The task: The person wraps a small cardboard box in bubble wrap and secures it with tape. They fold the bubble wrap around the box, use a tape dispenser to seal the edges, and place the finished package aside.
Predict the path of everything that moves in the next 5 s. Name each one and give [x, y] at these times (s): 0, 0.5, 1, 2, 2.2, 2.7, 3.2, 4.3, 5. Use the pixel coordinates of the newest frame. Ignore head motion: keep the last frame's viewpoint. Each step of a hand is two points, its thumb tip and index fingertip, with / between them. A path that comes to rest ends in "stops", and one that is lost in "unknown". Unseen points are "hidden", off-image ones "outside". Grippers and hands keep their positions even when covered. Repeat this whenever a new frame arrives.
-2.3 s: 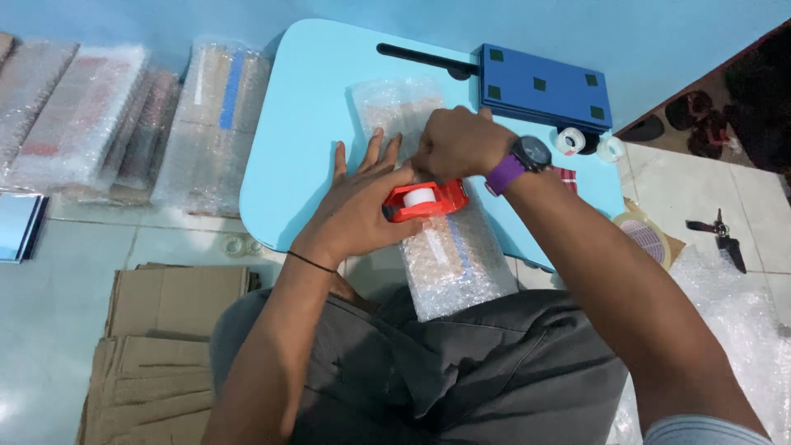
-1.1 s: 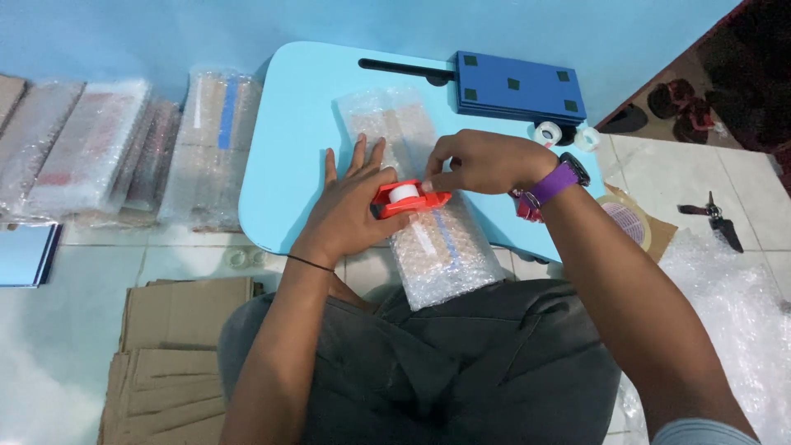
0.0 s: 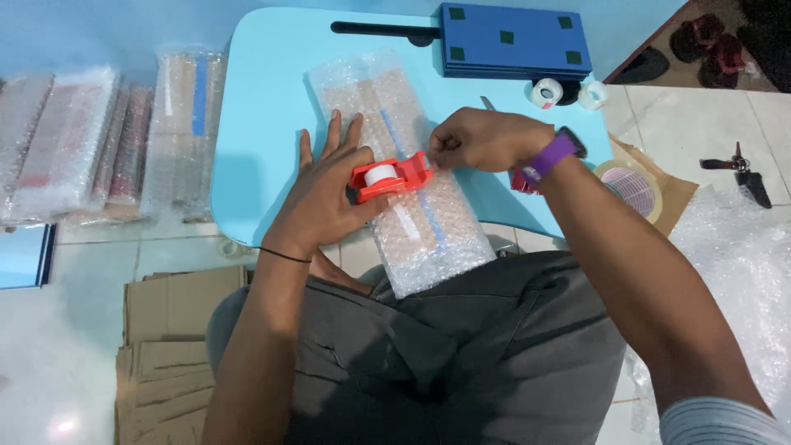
bubble-wrapped flat cardboard box with blue lettering: [398, 171] [393, 171] [392, 167] [404, 186] [426, 212] [454, 250] [492, 239] [694, 287] [559, 296]
red tape dispenser: [391, 177] [388, 177] [389, 177] [281, 156] [297, 161] [376, 202] [382, 183] [540, 135] [528, 142]
left hand: [388, 206]/[374, 185] [388, 207]/[371, 182] [386, 206]/[369, 180] [303, 178]/[265, 159] [316, 184]/[270, 160] [436, 260]/[363, 199] [385, 208]/[359, 171] [551, 155]/[537, 108] [563, 345]/[526, 274]
right hand: [436, 159]/[436, 169] [435, 218]/[437, 231] [412, 232]/[440, 228] [436, 300]/[407, 249] [487, 321]/[463, 274] [484, 372]/[476, 329] [549, 355]/[555, 301] [784, 419]/[740, 380] [706, 394]/[657, 362]

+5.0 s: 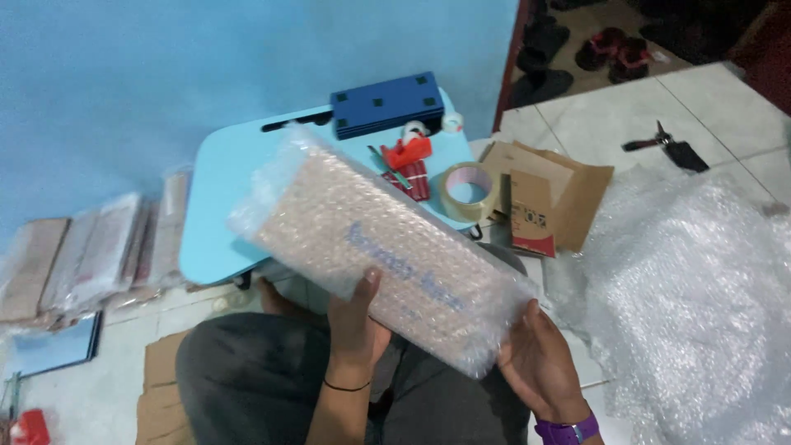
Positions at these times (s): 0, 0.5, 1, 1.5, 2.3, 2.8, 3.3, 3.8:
bubble-wrapped flat cardboard box with blue lettering: [383, 250] [215, 282] [247, 322] [351, 304] [326, 351] [365, 272] [273, 213] [248, 183]
left hand: [375, 279]/[360, 240] [223, 317]/[233, 295] [223, 358]/[225, 313] [173, 443]/[127, 371] [285, 384]/[280, 335] [264, 279]/[270, 237] [218, 174]/[192, 157] [264, 218]/[258, 196]
right hand: [534, 305]/[501, 291] [490, 378]/[478, 351] [351, 395]/[353, 336] [468, 318]/[434, 280] [384, 345]/[374, 306] [355, 331]/[353, 314] [341, 258]/[348, 227] [310, 224]/[317, 208]

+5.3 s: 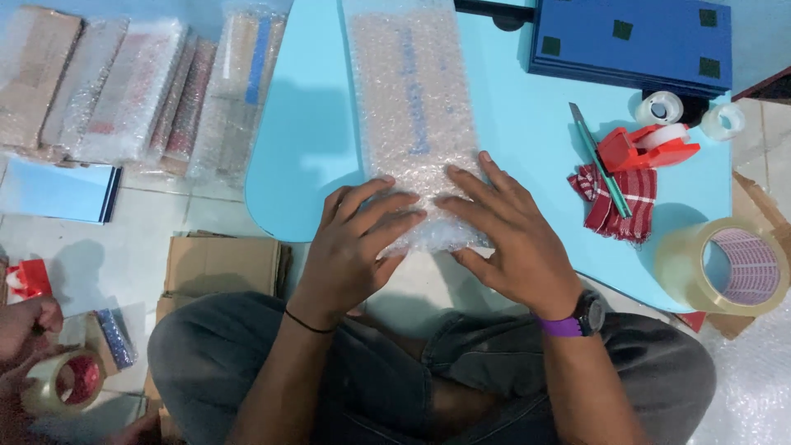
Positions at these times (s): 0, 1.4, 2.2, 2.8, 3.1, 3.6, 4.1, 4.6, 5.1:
bubble-wrapped flat cardboard box with blue lettering: [414, 117] [422, 144] [423, 140] [420, 127] [426, 125] [416, 128] [420, 125] [411, 134] [417, 143]
left hand: [402, 254]/[422, 213] [391, 267]/[417, 224] [396, 273]/[433, 228] [426, 273]/[426, 258] [387, 238]/[361, 220] [381, 241]/[344, 189] [365, 246]/[312, 193] [340, 239]/[290, 192] [391, 253]/[335, 186]
right hand: [445, 256]/[439, 203] [456, 275]/[442, 220] [438, 294]/[440, 223] [428, 284]/[431, 208] [476, 213]/[496, 176] [462, 225]/[468, 184] [460, 230]/[468, 194] [511, 236]/[502, 187] [455, 251]/[480, 198]

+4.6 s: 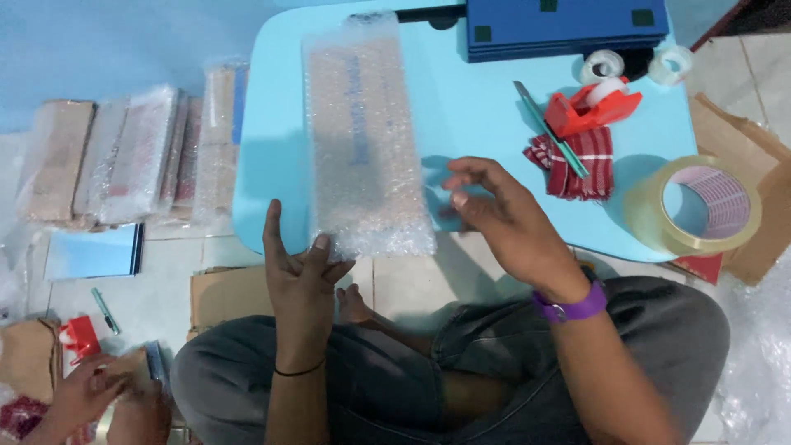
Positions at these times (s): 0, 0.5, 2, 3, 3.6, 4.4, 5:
bubble-wrapped flat cardboard box with blue lettering: [366, 136] [365, 141] [364, 145] [321, 157] [335, 169] [386, 218] [368, 223]
left hand: [317, 241]/[270, 208] [357, 243]/[305, 195] [344, 259]/[313, 214] [367, 140]/[322, 115] [368, 143]/[326, 108] [337, 206]/[344, 194] [315, 257]/[321, 234]
right hand: [455, 205]/[448, 165] [415, 230]/[438, 180] [449, 213]/[448, 187] [497, 187]/[497, 142] [498, 192]/[491, 148] [437, 245]/[450, 207] [405, 251]/[416, 215]

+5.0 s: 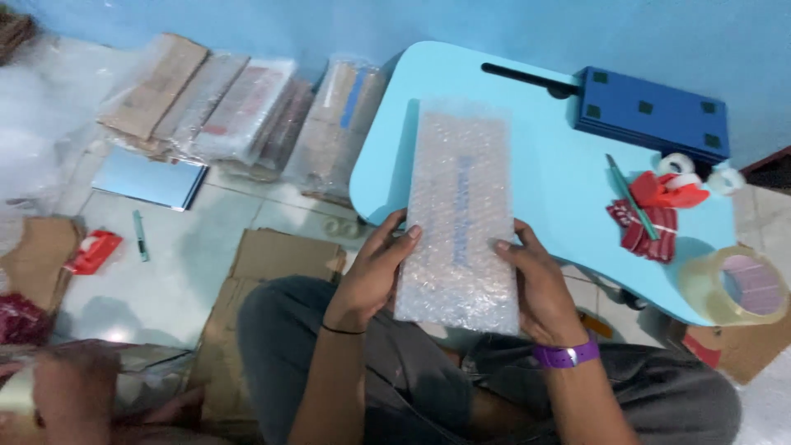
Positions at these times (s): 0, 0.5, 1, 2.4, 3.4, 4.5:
bubble-wrapped flat cardboard box with blue lettering: [460, 213] [352, 90] [322, 113] [321, 122] [324, 121] [334, 119]
left hand: [409, 227]/[400, 215] [297, 128]/[305, 112] [278, 134]/[283, 132] [274, 157]/[273, 156] [295, 145]/[289, 156] [448, 181]/[439, 142]
right hand: [500, 239]/[499, 219] [388, 120]/[387, 107] [330, 100]/[357, 64] [453, 293]/[453, 270] [456, 286]/[463, 261] [470, 283]/[462, 264]

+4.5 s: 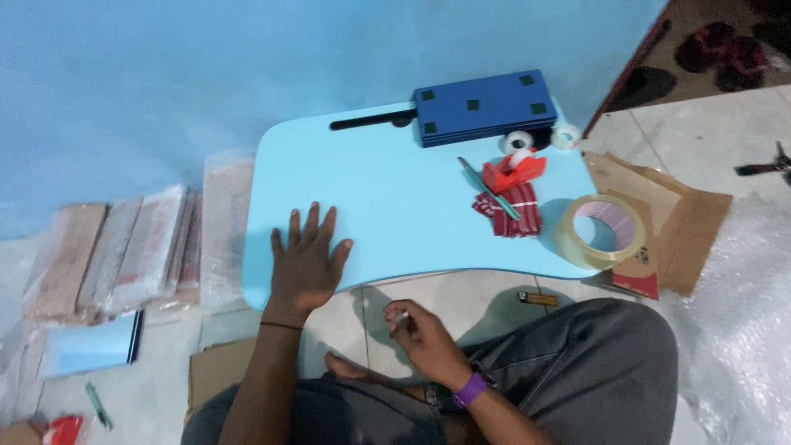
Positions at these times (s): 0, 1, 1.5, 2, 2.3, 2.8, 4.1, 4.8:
clear bubble wrap sheet: [742, 328] [742, 328] [742, 328] [742, 328] [742, 328] outside outside hidden
right hand: [399, 332]/[388, 317] [431, 250]/[432, 227] [428, 268]/[419, 250] [670, 326]/[666, 307] outside outside outside outside

